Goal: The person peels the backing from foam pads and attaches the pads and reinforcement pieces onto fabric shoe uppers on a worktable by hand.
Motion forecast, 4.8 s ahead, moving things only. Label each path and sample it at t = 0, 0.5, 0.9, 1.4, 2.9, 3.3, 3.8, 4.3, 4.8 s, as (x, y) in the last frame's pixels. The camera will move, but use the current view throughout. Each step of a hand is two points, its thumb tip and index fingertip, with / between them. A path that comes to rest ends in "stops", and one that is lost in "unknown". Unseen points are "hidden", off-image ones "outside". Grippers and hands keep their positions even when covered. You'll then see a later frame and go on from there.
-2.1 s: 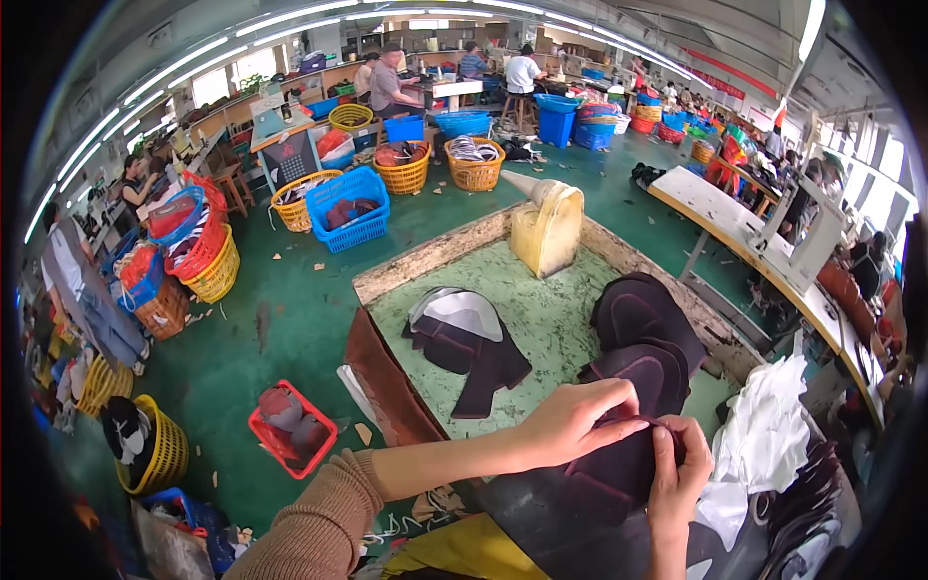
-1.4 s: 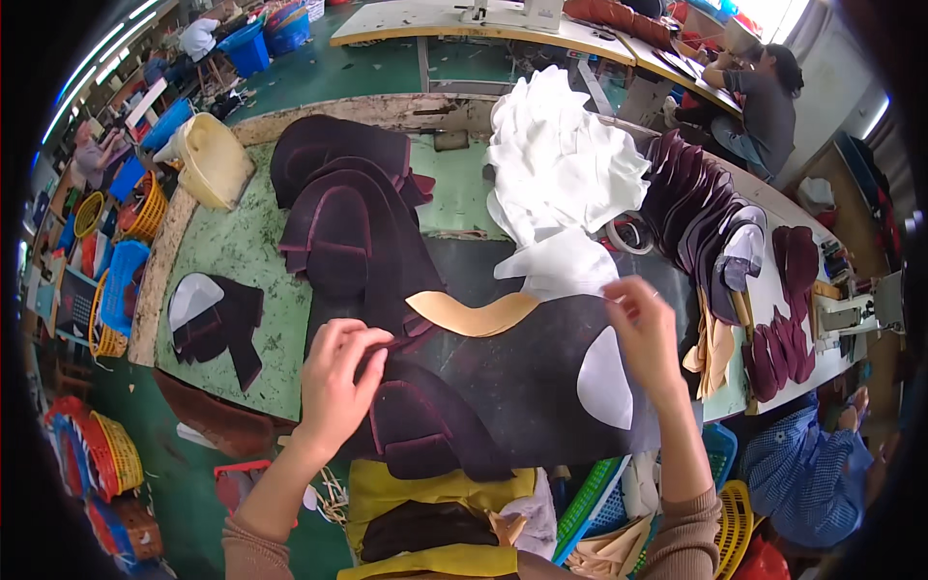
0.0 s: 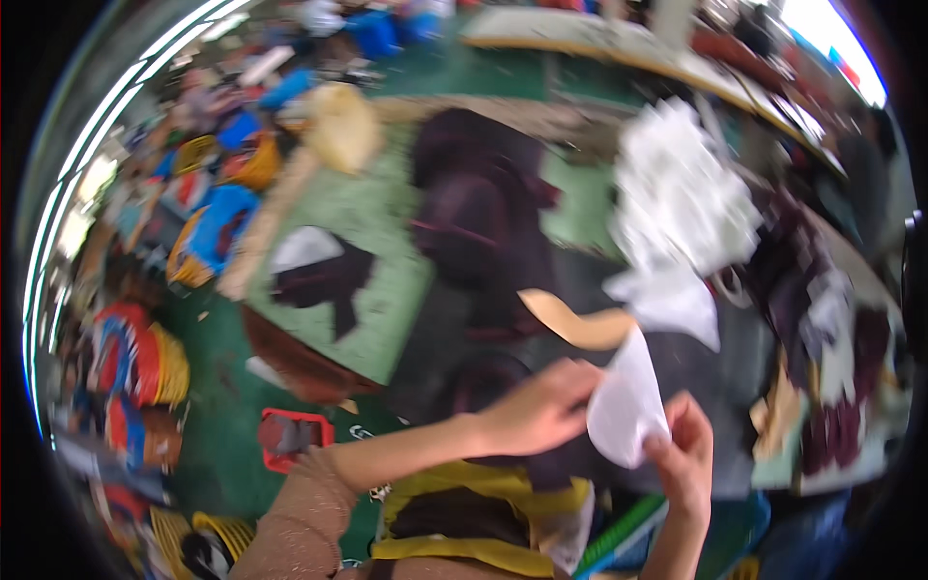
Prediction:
white half-moon pad: (626, 403) (510, 338) (502, 323) (494, 342) (510, 372) (522, 386) (573, 428) (564, 401) (538, 388)
left hand: (594, 418)/(620, 385) (473, 367)/(478, 336) (476, 335)/(486, 324) (482, 351)/(491, 331) (507, 394)/(509, 384) (511, 402)/(514, 390) (525, 433)/(502, 435) (529, 389)/(521, 397) (514, 410)/(500, 402)
right hand: (648, 433)/(666, 426) (557, 399)/(554, 392) (506, 382)/(515, 358) (515, 378)/(525, 364) (557, 463)/(558, 455) (579, 501)/(575, 491) (565, 391)/(563, 379) (552, 408)/(545, 386) (533, 411)/(525, 386)

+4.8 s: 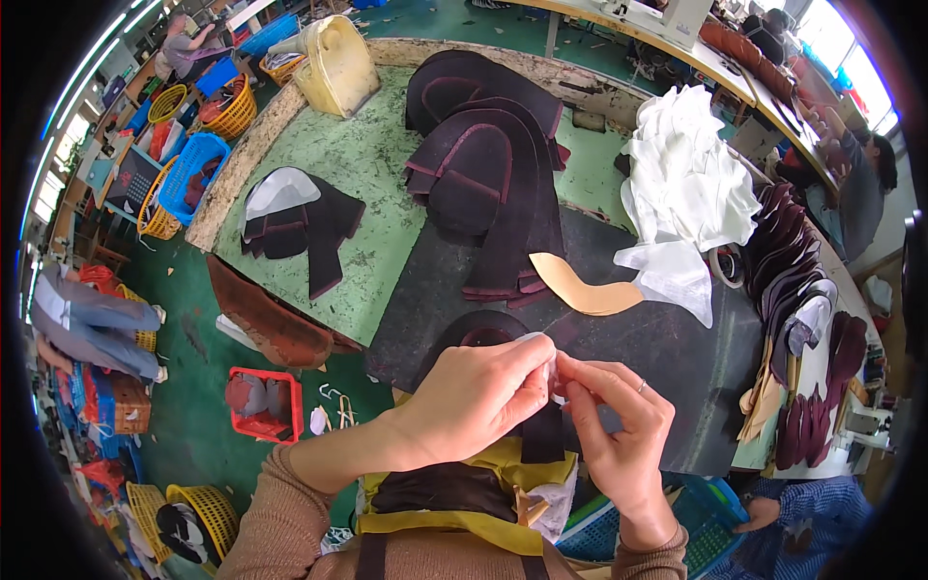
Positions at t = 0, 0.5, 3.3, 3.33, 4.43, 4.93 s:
white half-moon pad: (542, 355) (522, 334) (542, 355) (546, 352) (510, 426) (434, 409)
left hand: (552, 388)/(535, 379) (531, 379)/(520, 372) (512, 371)/(489, 360) (511, 375)/(490, 368) (532, 419)/(512, 396) (434, 386)/(455, 384)
right hand: (572, 389)/(567, 360) (548, 374)/(550, 353) (554, 378)/(565, 376) (557, 378)/(568, 377) (541, 432)/(549, 404) (560, 511)/(555, 489)

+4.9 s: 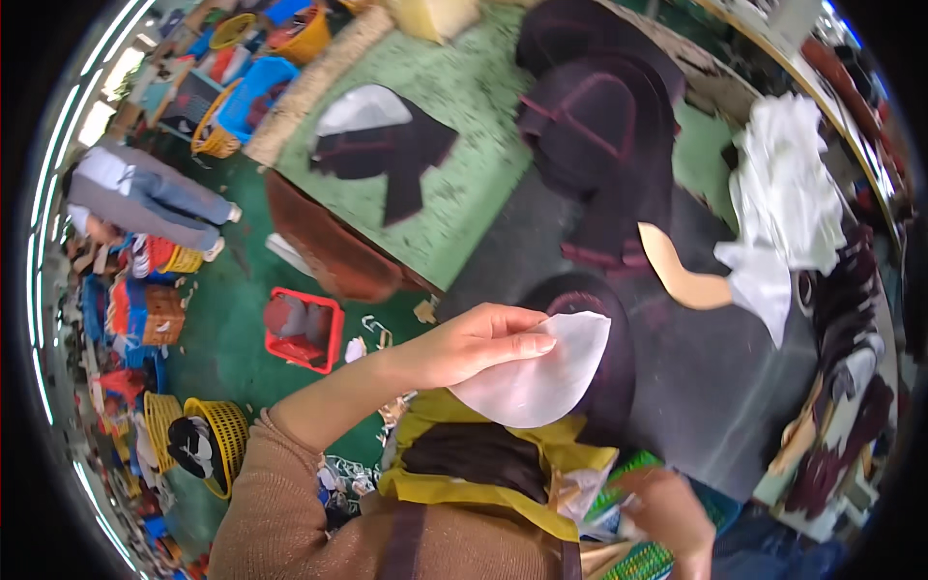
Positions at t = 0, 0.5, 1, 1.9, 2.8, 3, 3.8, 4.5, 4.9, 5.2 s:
dark fabric shoe upper: (602, 362) (602, 362) (602, 362) (602, 362) (605, 382) (592, 422) (580, 400) stops
white half-moon pad: (539, 373) (587, 367) (580, 291) (588, 285) (610, 346) (598, 388) (565, 332) stops
curved tan-backed white strip: (677, 280) (677, 280) (677, 280) (677, 280) (677, 280) (677, 280) (660, 246) (693, 303) (721, 346) (693, 331)
curved tan-backed strip: hidden hidden hidden hidden hidden hidden hidden (766, 332) (795, 378) (795, 378)
left hand: (550, 347)/(567, 348) (561, 330)/(562, 358) (548, 286)/(529, 289) (536, 357)/(564, 317) (652, 318)/(629, 296) (669, 336)/(661, 317) (648, 261)/(652, 243) (721, 301)/(704, 323) (746, 352)/(716, 395) (677, 444)/(641, 473)
right hand: (624, 504)/(625, 480) (624, 362)/(626, 368) (624, 309)/(629, 316) (627, 333)/(638, 315) (654, 318)/(669, 299) (674, 345)/(670, 365) (715, 272)/(729, 257) (842, 388)/(842, 377) (756, 408)/(778, 393) (686, 464)/(690, 439)

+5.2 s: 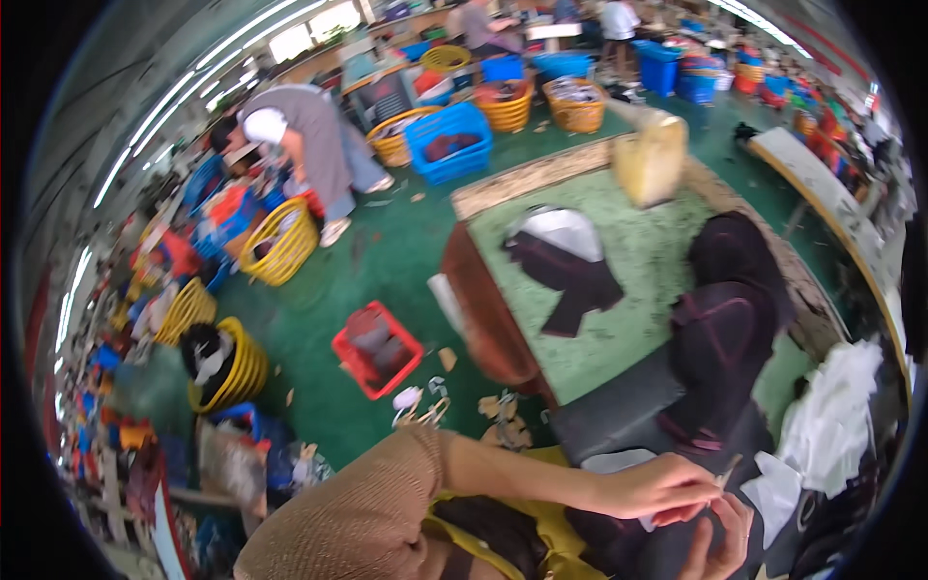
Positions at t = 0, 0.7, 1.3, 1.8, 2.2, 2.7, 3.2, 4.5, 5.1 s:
curved tan-backed white strip: (722, 478) (672, 487) (632, 491) (654, 451) (653, 440) (672, 454) (677, 339) (672, 462) (680, 423)
left hand: (717, 492)/(688, 515) (644, 519)/(618, 519) (634, 436)/(651, 461) (664, 422)/(651, 425) (643, 412)/(638, 406) (650, 464)/(682, 448) (629, 483)/(657, 478) (661, 440)/(648, 447) (667, 411)/(650, 413)
right hand: (712, 517)/(719, 502) (636, 511)/(653, 503) (668, 519)/(694, 501) (696, 455)/(690, 465) (692, 438)/(687, 454) (698, 442)/(696, 460) (714, 349)/(698, 358) (692, 489)/(690, 494) (704, 435)/(697, 453)

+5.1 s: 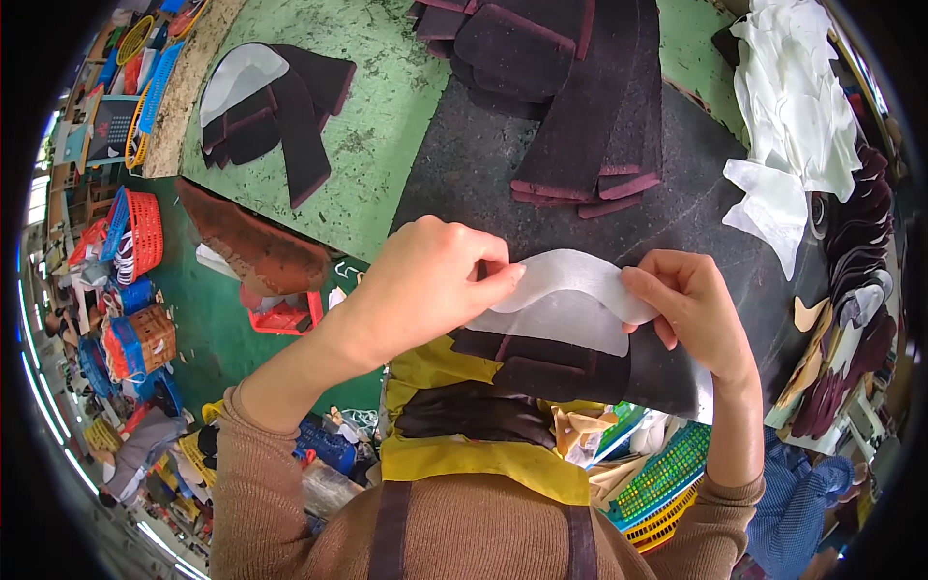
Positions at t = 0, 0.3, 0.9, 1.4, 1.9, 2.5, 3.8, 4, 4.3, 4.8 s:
dark fabric shoe upper: (551, 362) (551, 362) (551, 362) (551, 362) (600, 411) (293, 95) (309, 94) stops
white half-moon pad: (558, 319) (558, 319) (558, 319) (558, 319) (589, 394) (222, 89) (263, 85) stops
curved tan-backed white strip: (566, 271) (601, 290) (611, 288) (585, 300) (587, 368) (205, 72) (243, 80) stops
dark fabric shoe upper: (539, 55) (539, 55) (539, 55) (539, 55) (539, 55) (539, 55) (572, 74) (568, 79) (566, 72) (562, 89)
left hand: (521, 270)/(494, 288) (550, 334)/(570, 287) (567, 332)/(607, 289) (548, 365)/(597, 316) (615, 397)/(615, 381) (202, 56)/(178, 18) outside outside outside outside
right hand: (629, 269)/(633, 301) (632, 282)/(635, 317) (637, 293)/(645, 327) (637, 348)/(644, 342) (643, 411)/(651, 398) (847, 333)/(844, 327) (706, 66)/(721, 51) (627, 153)/(635, 118) (597, 162)/(611, 129) (532, 303)/(545, 295)

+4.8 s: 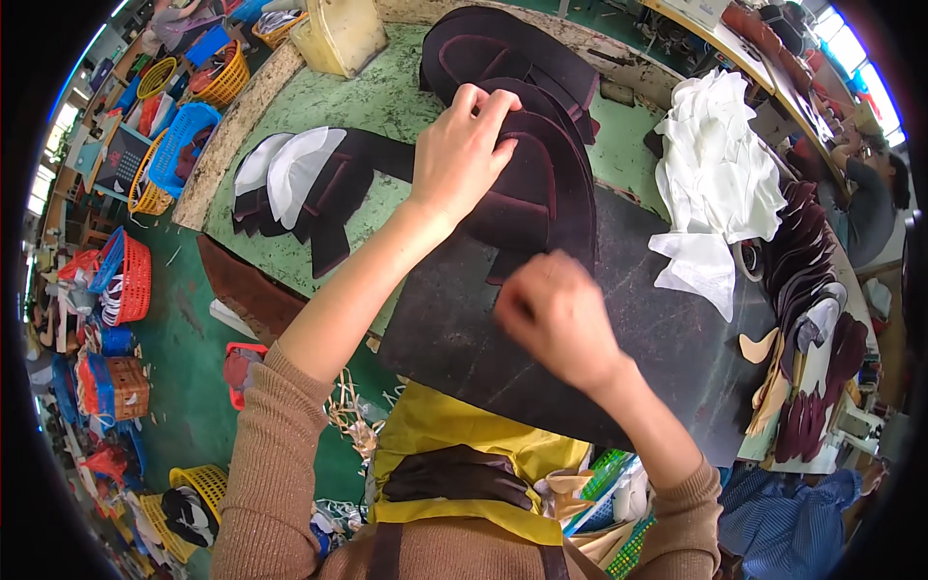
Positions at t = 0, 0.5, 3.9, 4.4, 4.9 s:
dark fabric shoe upper: (525, 196) (558, 203) (586, 383) stops
white half-moon pad: (697, 270) (697, 270) (632, 307) (581, 283) (651, 320)
left hand: (514, 137)/(514, 110) (589, 118)/(571, 123) (682, 297)/(672, 307) (716, 282)/(698, 299) (763, 347)/(751, 346)
right hand: (507, 327)/(515, 320) (638, 393)/(655, 361) (694, 339)/(714, 296) (734, 355)/(747, 319) (785, 355)/(784, 348)

